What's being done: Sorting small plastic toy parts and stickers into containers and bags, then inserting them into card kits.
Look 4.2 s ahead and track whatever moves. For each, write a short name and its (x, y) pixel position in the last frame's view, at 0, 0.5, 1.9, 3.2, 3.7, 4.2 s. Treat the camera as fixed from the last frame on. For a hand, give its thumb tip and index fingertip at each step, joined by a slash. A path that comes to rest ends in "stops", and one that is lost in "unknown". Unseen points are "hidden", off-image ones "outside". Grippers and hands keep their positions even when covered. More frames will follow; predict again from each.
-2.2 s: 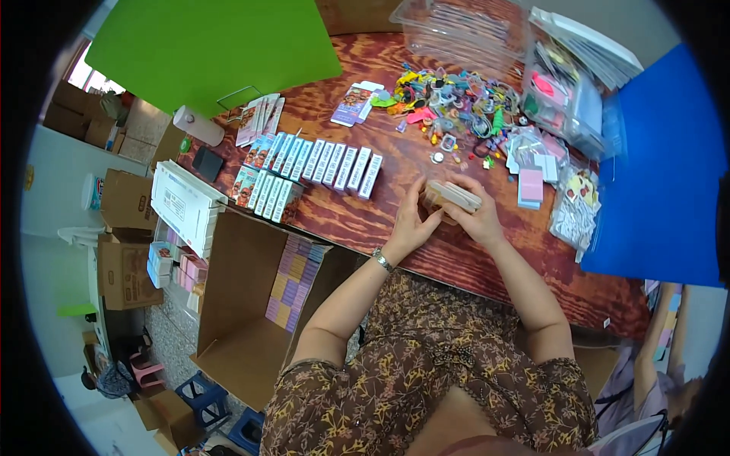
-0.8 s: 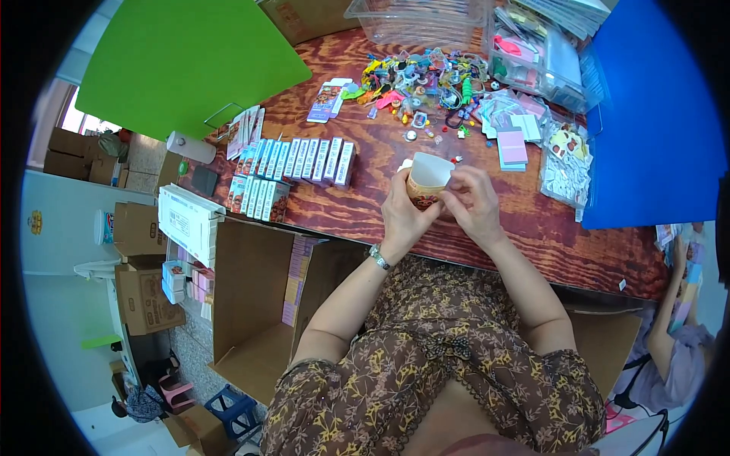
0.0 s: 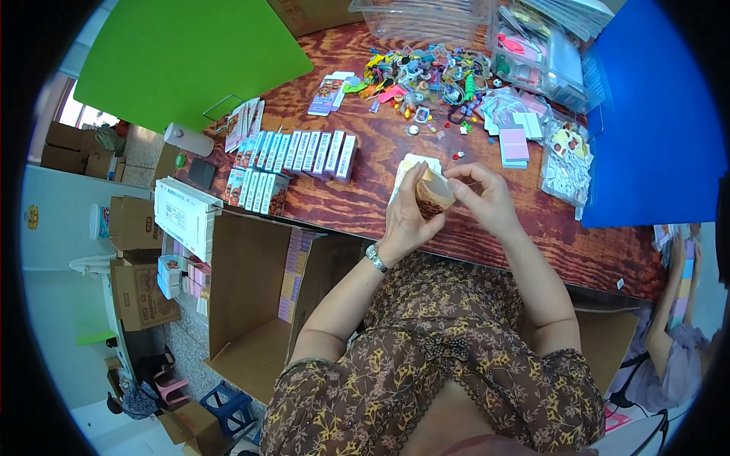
stack of flat yellow cartons: (411, 171) (411, 171) (412, 183) (393, 183) stops
yellow printed carton: (432, 194) (427, 197) (489, 188) stops
left hand: (443, 213)/(423, 168) (439, 212)/(411, 162) (436, 203)/(396, 162) (433, 211)/(413, 163) (435, 205)/(409, 161) (437, 210)/(427, 170)
right hand: (453, 184)/(447, 178) (451, 193)/(442, 182) (478, 180)/(478, 151) (448, 180)/(447, 167) (457, 179)/(461, 158) (452, 185)/(449, 173)

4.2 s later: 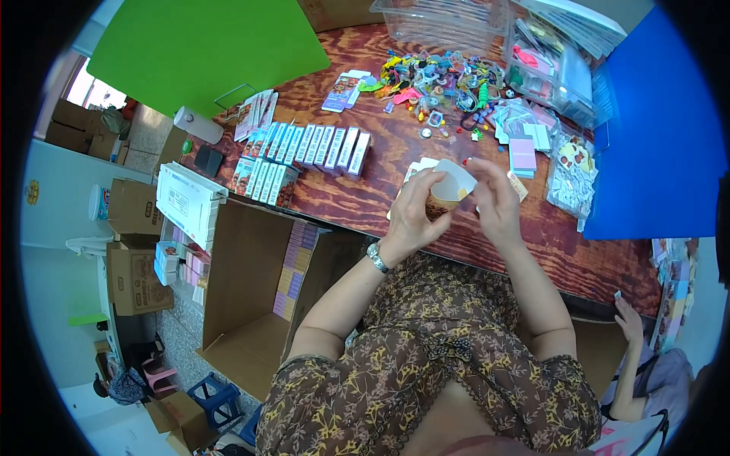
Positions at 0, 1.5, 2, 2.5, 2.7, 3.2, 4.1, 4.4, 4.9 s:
stack of flat yellow cartons: (415, 173) (415, 173) (429, 188) (424, 184) (421, 182) (412, 175) stops
yellow printed carton: (446, 189) (440, 198) (503, 195) (529, 206) stops
left hand: (447, 211)/(441, 172) (455, 212)/(416, 160) (447, 208)/(412, 161) (441, 202)/(405, 159) (440, 194)/(408, 158) (443, 202)/(429, 172) (438, 205)/(422, 161) stops
right hand: (464, 188)/(462, 176) (456, 203)/(463, 170) (520, 173)/(524, 153) (478, 188)/(482, 163) (453, 197)/(453, 177) (461, 185)/(461, 168) (450, 192)/(446, 183) (450, 193)/(447, 183) (445, 201)/(444, 173)

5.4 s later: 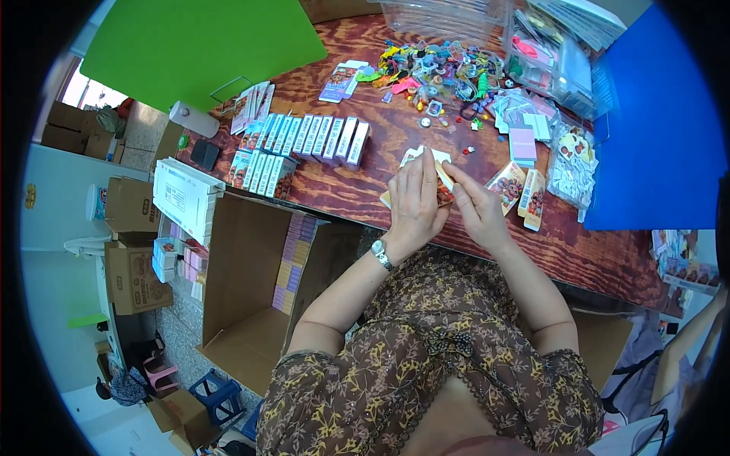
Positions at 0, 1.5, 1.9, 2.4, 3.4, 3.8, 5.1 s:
stack of flat yellow cartons: (414, 164) (414, 164) (414, 164) (425, 174) (422, 176) hidden (410, 169)
yellow printed carton: (443, 185) (444, 178) (444, 180) (520, 185) stops
yellow printed carton: hidden hidden hidden (428, 174) (428, 172) (428, 162) (441, 183)
left hand: (441, 203)/(426, 148) (435, 191)/(420, 144) (441, 190)/(426, 147) (444, 196)/(407, 152) (439, 196)/(407, 149) (441, 181)/(413, 144) (443, 196)/(429, 149)
right hand: (456, 188)/(449, 167) (449, 195)/(452, 155) (448, 195)/(448, 164) (537, 160)/(537, 147) (461, 185)/(459, 159) (453, 186)/(452, 162) (455, 181)/(449, 167)

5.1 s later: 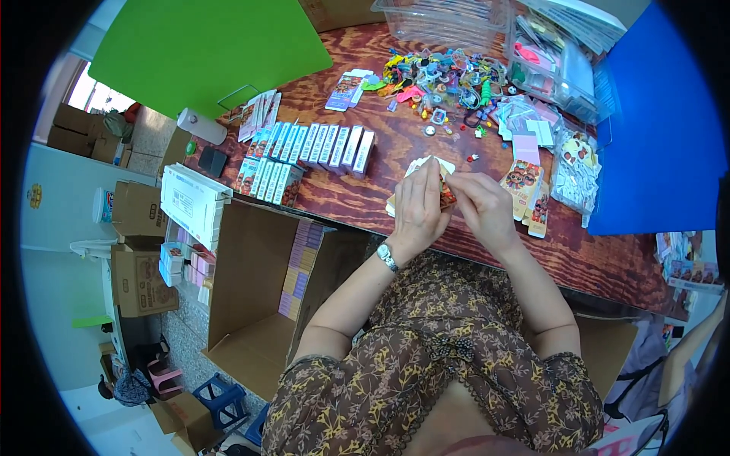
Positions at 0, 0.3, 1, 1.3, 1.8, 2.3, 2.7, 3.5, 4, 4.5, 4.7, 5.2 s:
stack of flat yellow cartons: (415, 172) (415, 172) (415, 172) (415, 172) (427, 182) (412, 183) stops
yellow printed carton: (445, 190) (451, 188) (456, 204) (452, 195) (524, 179) (475, 168) stops
yellow printed carton: hidden hidden hidden hidden (430, 180) (420, 180) (432, 192) (440, 202) (447, 204) (453, 210) (455, 210) (495, 191)
left hand: (447, 203)/(432, 158) (447, 206)/(433, 157) (453, 217)/(448, 166) (459, 212)/(442, 157) (441, 206)/(408, 159) (435, 203)/(394, 158) (440, 211)/(415, 172) (443, 219)/(431, 176) (445, 221)/(433, 173) (444, 229)/(443, 178) (446, 228)/(446, 180) (446, 204)/(421, 159)
right hand: (458, 189)/(453, 175) (455, 203)/(457, 167) (446, 217)/(464, 166) (447, 212)/(462, 165) (552, 161)/(564, 142) (470, 188)/(468, 163) (445, 207)/(444, 190) (452, 199)/(451, 188) (454, 215)/(460, 175) (462, 207)/(465, 173) (459, 210)/(461, 177) (524, 166)/(525, 147)

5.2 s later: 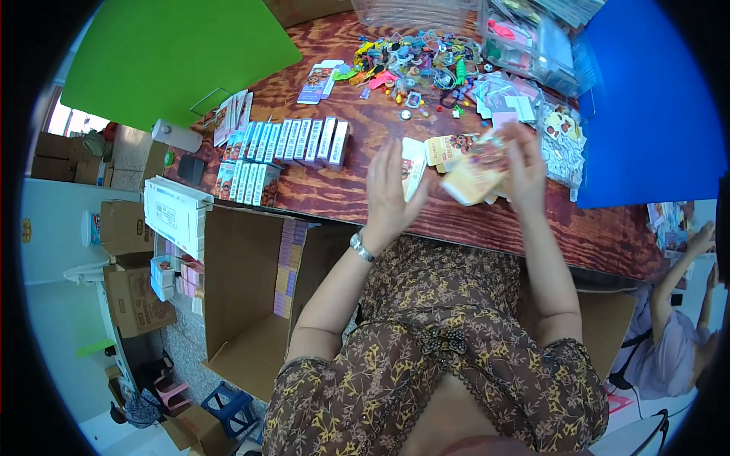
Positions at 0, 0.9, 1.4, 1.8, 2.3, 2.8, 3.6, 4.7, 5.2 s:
yellow printed carton: (479, 171) (529, 176) stops
yellow printed carton: (408, 168) (393, 168) (401, 164) (405, 163) (414, 164) (424, 171) (424, 169) (414, 177) (413, 177)
left hand: (429, 189)/(399, 145) (407, 188)/(365, 145) (419, 183)/(378, 144) (417, 179)/(373, 141) (412, 178)/(386, 142) (414, 185)/(409, 148) (423, 188)/(413, 155) (415, 188)/(398, 146) (414, 193)/(390, 144)
right hand: (507, 144)/(506, 124) (408, 170)/(415, 143) (415, 174)/(428, 145) (422, 176)/(421, 153) (417, 175)/(423, 157) (423, 190)/(431, 181) (458, 149)/(443, 143) (430, 175)/(422, 165) (435, 183)/(424, 160)

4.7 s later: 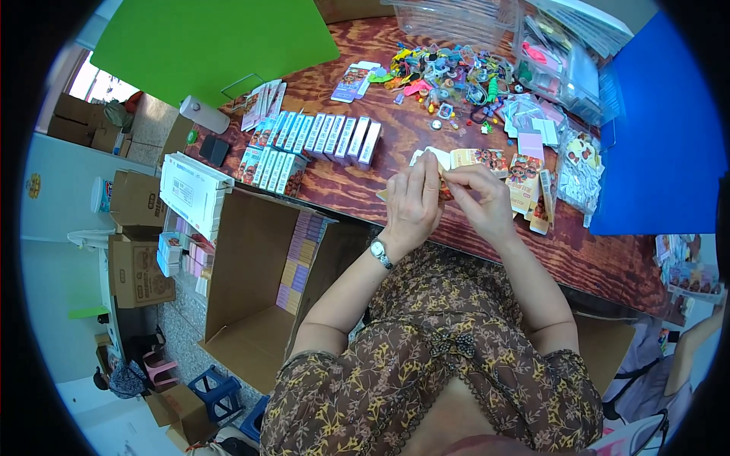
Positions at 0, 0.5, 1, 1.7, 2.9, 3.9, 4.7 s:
stack of flat yellow cartons: (423, 161) (423, 161) (423, 161) (431, 178) (322, 90) stops
yellow printed carton: (443, 184) (441, 184) (447, 189) (487, 166) (459, 174) (426, 140) (444, 146)
pink paper pad: (530, 146) (530, 146) (530, 146) (530, 146) (530, 146) (528, 141) (447, 125)
left hand: (437, 196)/(428, 152) (437, 200)/(421, 150) (446, 203)/(429, 151) (429, 193)/(409, 172) (456, 186)/(448, 126) (448, 157)/(418, 130) (449, 159)/(419, 133)
right hand: (455, 185)/(448, 174) (458, 193)/(450, 170) (458, 194)/(457, 169) (516, 156)/(518, 138) (482, 161)/(476, 146) (537, 135)/(541, 128) (472, 119)/(464, 110)

